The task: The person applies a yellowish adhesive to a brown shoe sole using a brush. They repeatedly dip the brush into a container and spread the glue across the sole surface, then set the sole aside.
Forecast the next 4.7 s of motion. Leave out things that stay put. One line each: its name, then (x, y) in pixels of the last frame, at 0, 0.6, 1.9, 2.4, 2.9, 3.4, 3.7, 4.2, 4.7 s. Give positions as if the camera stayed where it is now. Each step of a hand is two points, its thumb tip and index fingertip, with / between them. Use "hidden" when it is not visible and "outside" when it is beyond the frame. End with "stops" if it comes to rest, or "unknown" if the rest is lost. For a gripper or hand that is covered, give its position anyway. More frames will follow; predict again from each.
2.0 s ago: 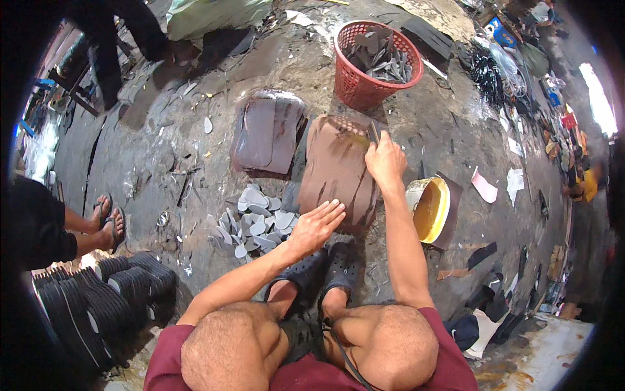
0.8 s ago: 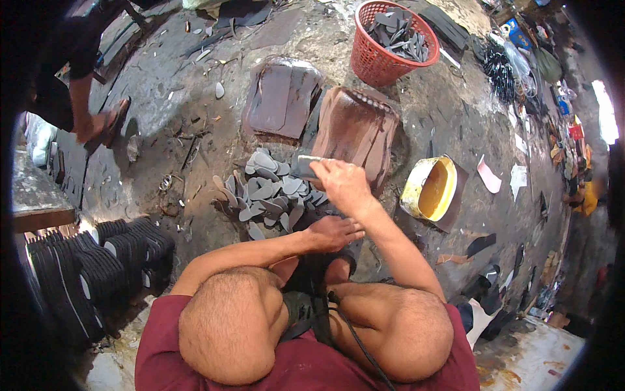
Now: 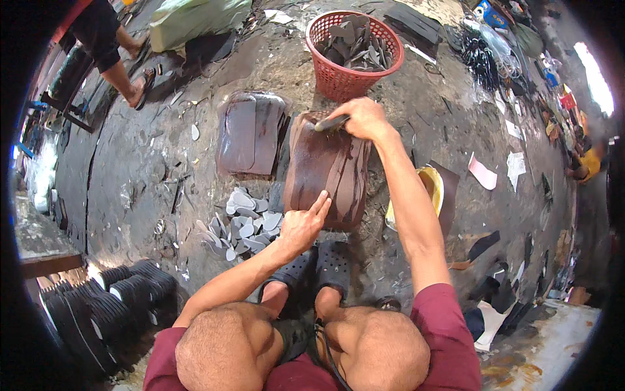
flat glue brush: (331, 123) (366, 165) (326, 149) (326, 212) (390, 190) (406, 199) (420, 201) (439, 204) (443, 235)
brown sole sheet: (327, 168) (327, 168) (327, 168) (327, 168) (327, 168) (295, 142) (256, 133) stops
left hand: (318, 220)/(325, 201) (317, 215)/(327, 191) (315, 241)/(328, 211) (284, 204)/(285, 189) (296, 196)/(288, 185) (269, 151)/(258, 134) (239, 156)/(226, 143) (238, 156)/(224, 138) (299, 172)/(287, 150)
right hand: (348, 125)/(330, 120) (370, 169)/(371, 153) (338, 156)/(328, 144) (325, 229)/(312, 214) (383, 212)/(390, 194) (402, 207)/(410, 192) (421, 207)/(427, 197) (440, 203)/(455, 193) (451, 233)/(456, 218)

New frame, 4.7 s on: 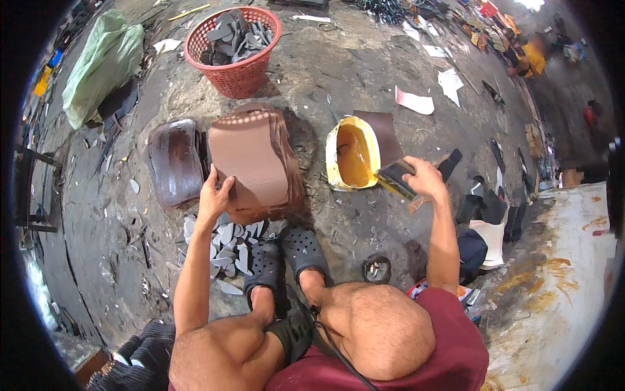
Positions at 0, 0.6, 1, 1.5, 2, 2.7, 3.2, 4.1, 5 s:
flat glue brush: (395, 178) (281, 115) (242, 108) (216, 137) (227, 215) (232, 133) (290, 147) (259, 186) (279, 205)
brown sole sheet: (249, 161) (249, 161) (249, 161) (249, 161) (249, 161) (249, 161) (249, 161) (249, 161) (196, 157)
left hand: (232, 178)/(216, 164) (261, 218)/(266, 197) (265, 224)/(270, 199) (265, 218)/(269, 190) (304, 244)/(311, 229) (280, 218)/(284, 200) (276, 214)/(282, 196) (230, 205)/(222, 193) (192, 180)/(173, 175)
right hand: (402, 173)/(402, 156) (287, 109)/(290, 90) (245, 117)/(248, 104) (233, 150)/(216, 145) (244, 218)/(226, 212) (248, 123)/(231, 132) (302, 147)/(287, 136) (277, 186)/(258, 183) (306, 210)/(280, 200)

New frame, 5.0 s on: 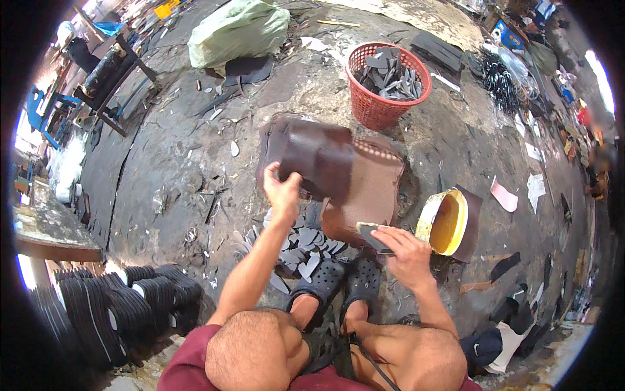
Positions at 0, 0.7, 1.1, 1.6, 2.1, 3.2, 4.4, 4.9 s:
flat glue brush: (373, 236) (376, 165) (378, 155) (317, 193) (323, 206) (378, 160) (359, 215) (362, 243)
brown sole sheet: (312, 158) (289, 155) stops
left hand: (300, 176)/(282, 162) (349, 235)/(359, 217) (344, 239)/(356, 220) (344, 242)/(356, 219) (362, 279)/(379, 262) (356, 250)/(372, 234) (320, 217)/(318, 204) (338, 217)/(327, 202)
right hand: (392, 250)/(377, 232) (366, 183)/(366, 164) (380, 162)/(388, 148) (332, 188)/(315, 179) (341, 213)/(329, 203) (395, 166)/(380, 161) (377, 226)/(364, 213) (367, 257)/(355, 243)

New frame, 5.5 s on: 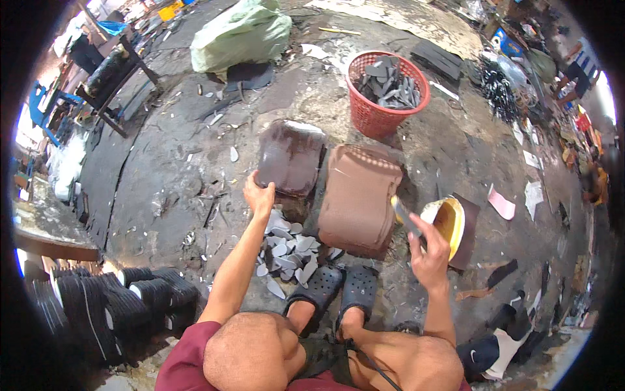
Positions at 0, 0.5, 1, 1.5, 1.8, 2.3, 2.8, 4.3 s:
flat glue brush: (406, 218) (361, 188) (366, 148) (370, 156) (334, 211) (398, 159) (369, 176) (354, 259)
left hand: (268, 185)/(252, 171) (346, 252)/(361, 234) (348, 259)/(367, 241) (354, 245)/(372, 225) (364, 277)/(382, 263) (370, 246)/(383, 230) (357, 251)/(374, 236) (346, 218)/(336, 204)
right hand: (415, 239)/(414, 215) (370, 200)/(373, 180) (370, 162)/(370, 150) (379, 164)/(372, 153) (350, 217)/(341, 208) (404, 173)/(399, 156) (384, 178)/(370, 174) (366, 269)/(357, 255)

